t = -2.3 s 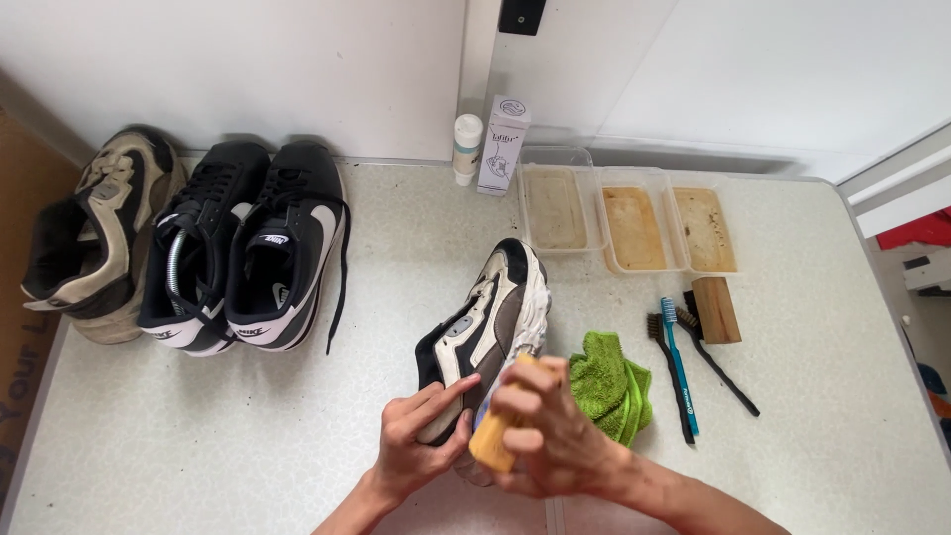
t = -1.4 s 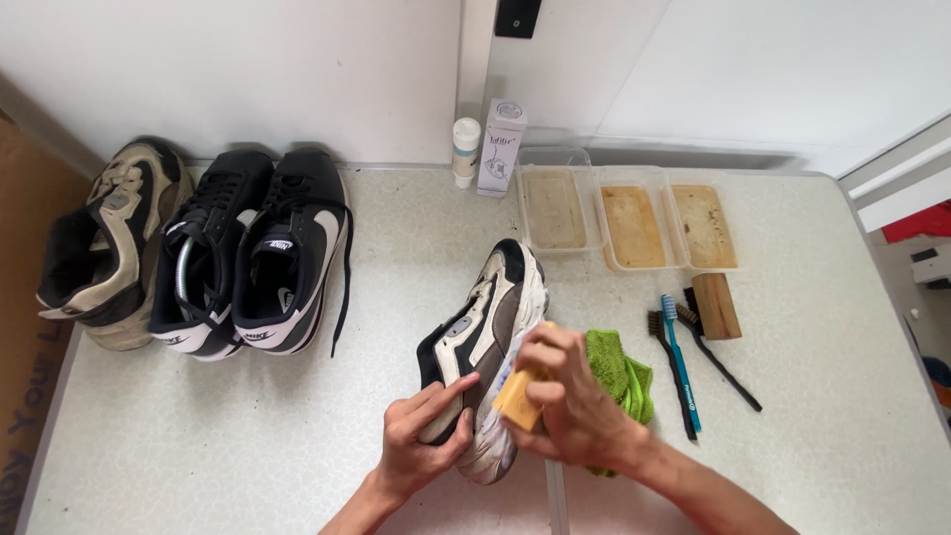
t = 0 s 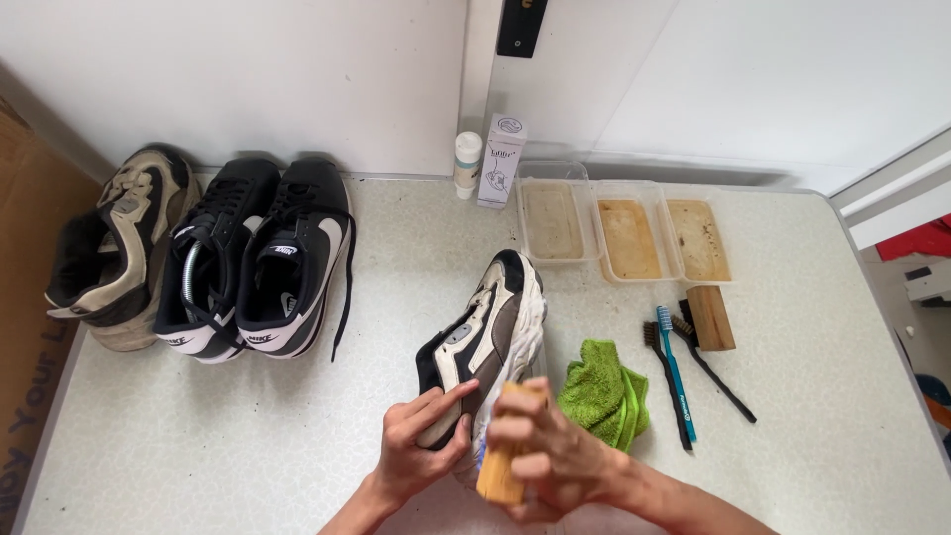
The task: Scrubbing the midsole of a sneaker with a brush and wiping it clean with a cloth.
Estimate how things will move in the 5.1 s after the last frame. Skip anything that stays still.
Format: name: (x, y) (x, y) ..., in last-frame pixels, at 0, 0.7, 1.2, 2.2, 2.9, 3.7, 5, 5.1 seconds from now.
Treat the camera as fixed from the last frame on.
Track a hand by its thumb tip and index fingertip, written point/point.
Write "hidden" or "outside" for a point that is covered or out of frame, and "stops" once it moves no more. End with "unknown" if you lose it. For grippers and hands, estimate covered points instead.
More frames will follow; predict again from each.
wooden brush with blue bristles: (507, 449) (513, 445) (517, 393) (510, 441) (532, 400) (513, 440) (516, 432) (517, 447)
left hand: (466, 413)/(473, 382) (463, 411)/(468, 378) (460, 411)/(467, 378) (463, 411)/(469, 380) (463, 411)/(469, 377) (463, 412)/(470, 379) (462, 409)/(457, 365) (464, 410)/(461, 366)
right hand: (503, 504)/(515, 474) (500, 465)/(494, 423) (499, 418)/(515, 364) (498, 505)/(491, 460) (507, 427)/(505, 402) (504, 475)/(520, 455) (516, 485)/(530, 443) (517, 490)/(529, 459)

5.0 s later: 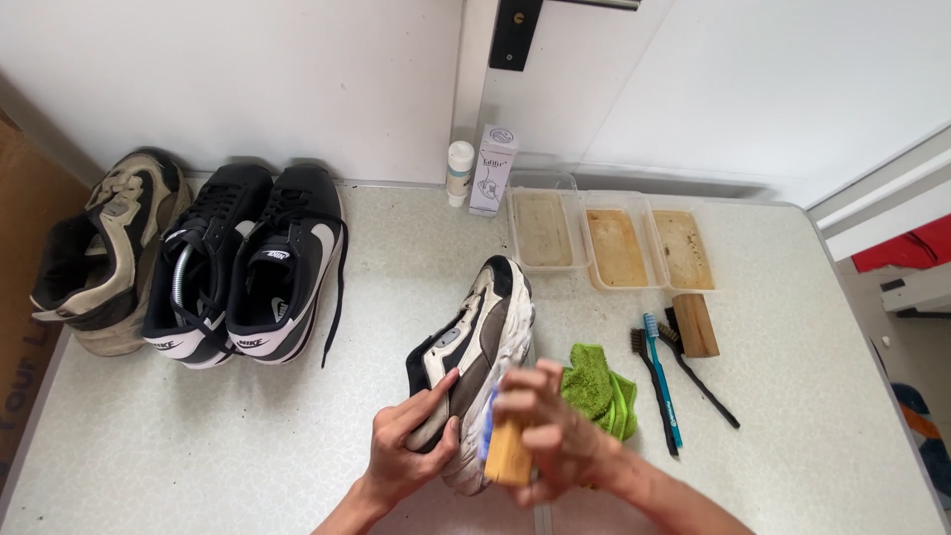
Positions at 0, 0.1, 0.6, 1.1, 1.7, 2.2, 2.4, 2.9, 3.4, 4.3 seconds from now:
wooden brush with blue bristles: (508, 438) (509, 453) (501, 462) (512, 425) (509, 447) (511, 422) (517, 407) (512, 401) (508, 418) (499, 437)
right hand: (508, 491)/(522, 449) (508, 497)/(521, 465) (503, 513)/(522, 485) (507, 464)/(525, 438) (510, 492)/(523, 465) (495, 458)/(525, 434) (495, 436)/(519, 410) (493, 426)/(523, 410) (491, 455)/(515, 432) (491, 469)/(508, 452)

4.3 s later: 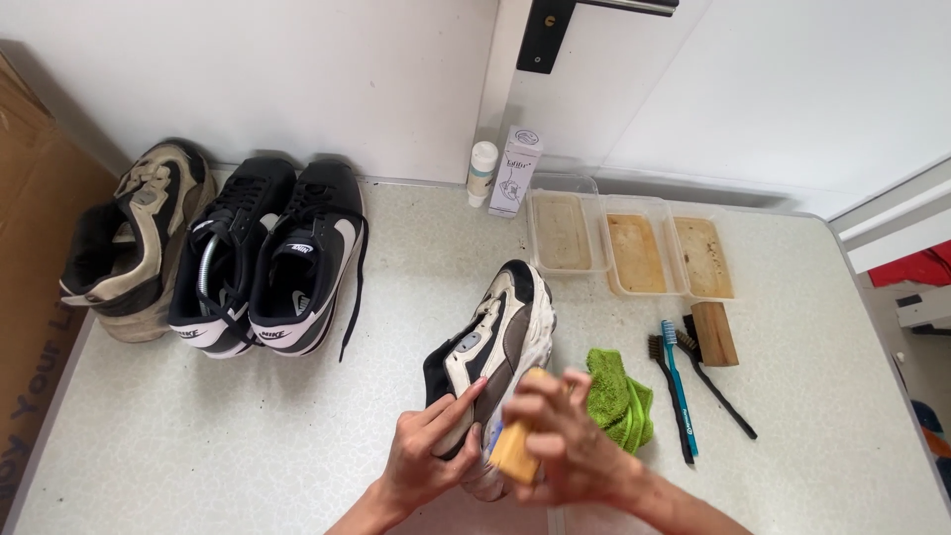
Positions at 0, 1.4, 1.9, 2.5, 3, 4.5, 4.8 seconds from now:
wooden brush with blue bristles: (517, 437) (552, 331) (554, 332) (569, 346) (610, 314) stops
green microfiber cloth: (617, 400) (617, 400) (617, 400) (617, 400) (617, 400) (534, 326) (531, 356)
left hand: (478, 422)/(481, 379) (474, 418)/(480, 377) (475, 419)/(482, 376) (463, 417)/(458, 376) (479, 497)/(458, 373) (499, 481)/(465, 370) (502, 481)/(467, 370)
right hand: (508, 468)/(527, 453) (530, 352)/(526, 343) (530, 348)/(525, 338) (564, 364)/(572, 327) (600, 328)/(621, 294) (514, 355)/(524, 298) (535, 387)/(527, 325)

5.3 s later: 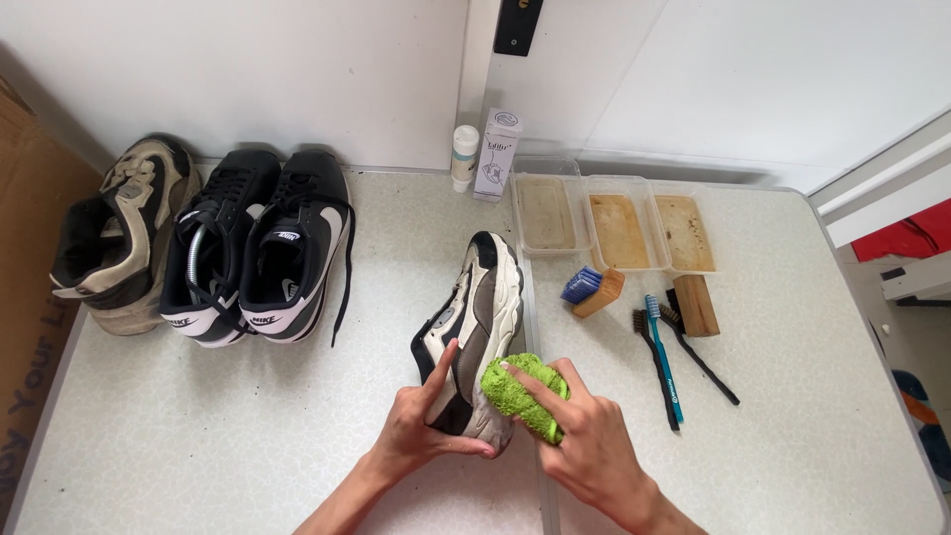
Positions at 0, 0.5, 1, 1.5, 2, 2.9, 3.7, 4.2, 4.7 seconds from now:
green microfiber cloth: (523, 394) (565, 381) (531, 348) (533, 349) (529, 343) (545, 321) (569, 470) (555, 384) (513, 385)
left hand: (492, 452)/(450, 346) (483, 453)/(434, 345) (482, 452)/(435, 344) (479, 451)/(433, 345) (477, 440)/(429, 346) (482, 451)/(425, 336) (489, 450)/(447, 335) (489, 450)/(443, 337) (491, 448)/(451, 332)
right hand: (548, 430)/(506, 364) (567, 366)/(546, 342) (543, 372)/(515, 364) (506, 420)/(511, 390) (521, 388)/(524, 376) (529, 353)/(571, 280) (572, 474)/(529, 456) (549, 411)/(537, 369) (488, 417)/(484, 401)

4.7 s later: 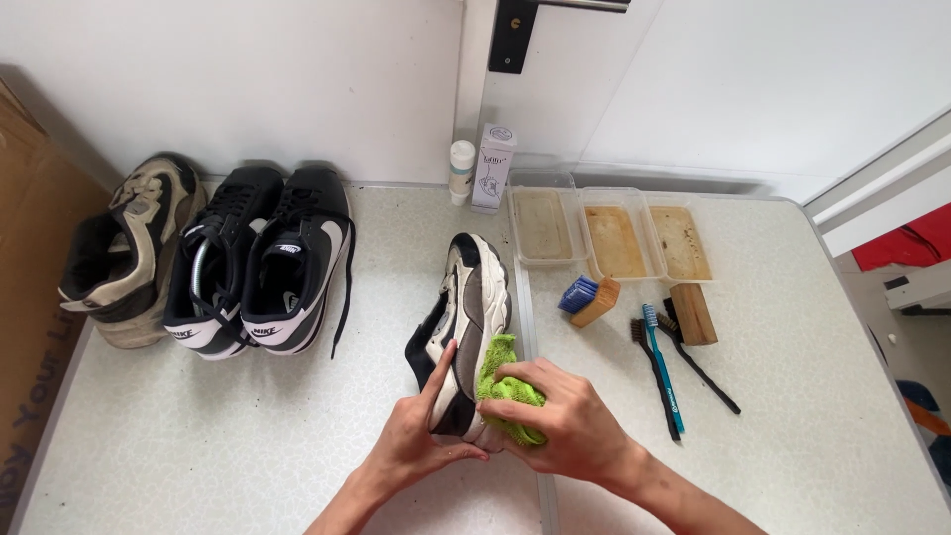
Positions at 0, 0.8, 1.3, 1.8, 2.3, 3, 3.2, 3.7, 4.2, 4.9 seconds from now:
green microfiber cloth: (510, 392) (535, 374) (559, 415) (573, 423) stops
thin black wire brush: (700, 367) (700, 367) (700, 367) (692, 358) (678, 328) (601, 241) (571, 316) (516, 321) (518, 311) (493, 314)
left hand: (490, 458)/(449, 342) (499, 459)/(462, 343) (488, 464)/(442, 347) (468, 427)/(427, 345) (474, 413)/(427, 343) (466, 402)/(431, 361) (467, 402)/(441, 375) (478, 409)/(463, 394) (489, 452)/(436, 417) (492, 439)/(419, 417)
right hand: (485, 425)/(481, 409) (524, 392)/(515, 366) (549, 443)/(540, 422) (697, 375)/(697, 359) (688, 357)/(683, 336) (598, 239)/(604, 237) (566, 324)/(561, 313) (489, 351)/(513, 353) (479, 309)/(516, 332) (467, 323)/(483, 353)

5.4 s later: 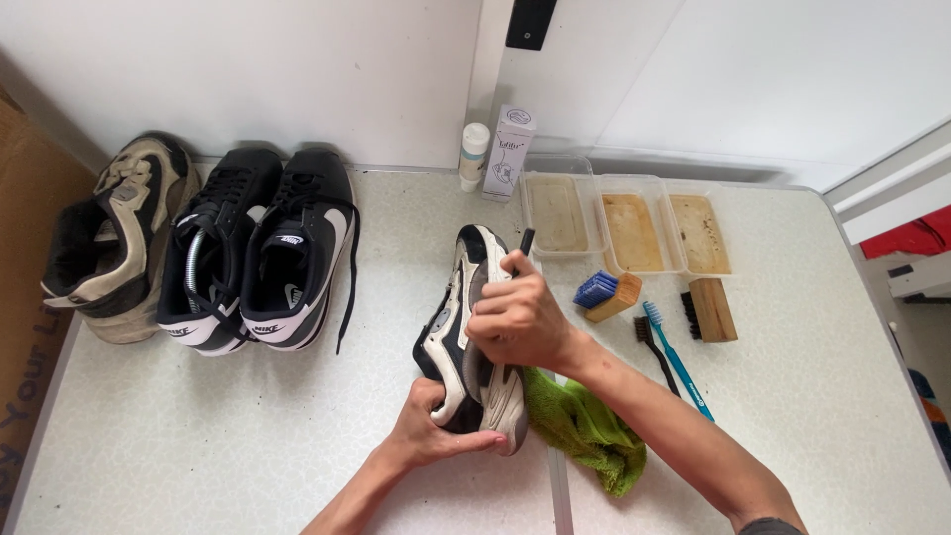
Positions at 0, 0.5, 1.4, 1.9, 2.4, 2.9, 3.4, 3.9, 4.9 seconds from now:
thin black wire brush: (507, 303) (512, 301) (563, 326) (541, 349) (560, 302) (552, 287) (547, 284) (546, 275) (576, 304)
left hand: (506, 438)/(432, 420) (506, 441)/(437, 423) (475, 408)/(445, 433) stops
right hand: (477, 307)/(502, 337) (483, 301)/(506, 334) (522, 342)/(531, 320) (509, 374)/(545, 382) (517, 298)/(537, 333) (526, 286)/(536, 322) (520, 282)/(532, 320) (517, 278)/(527, 313) (552, 291)/(554, 331)

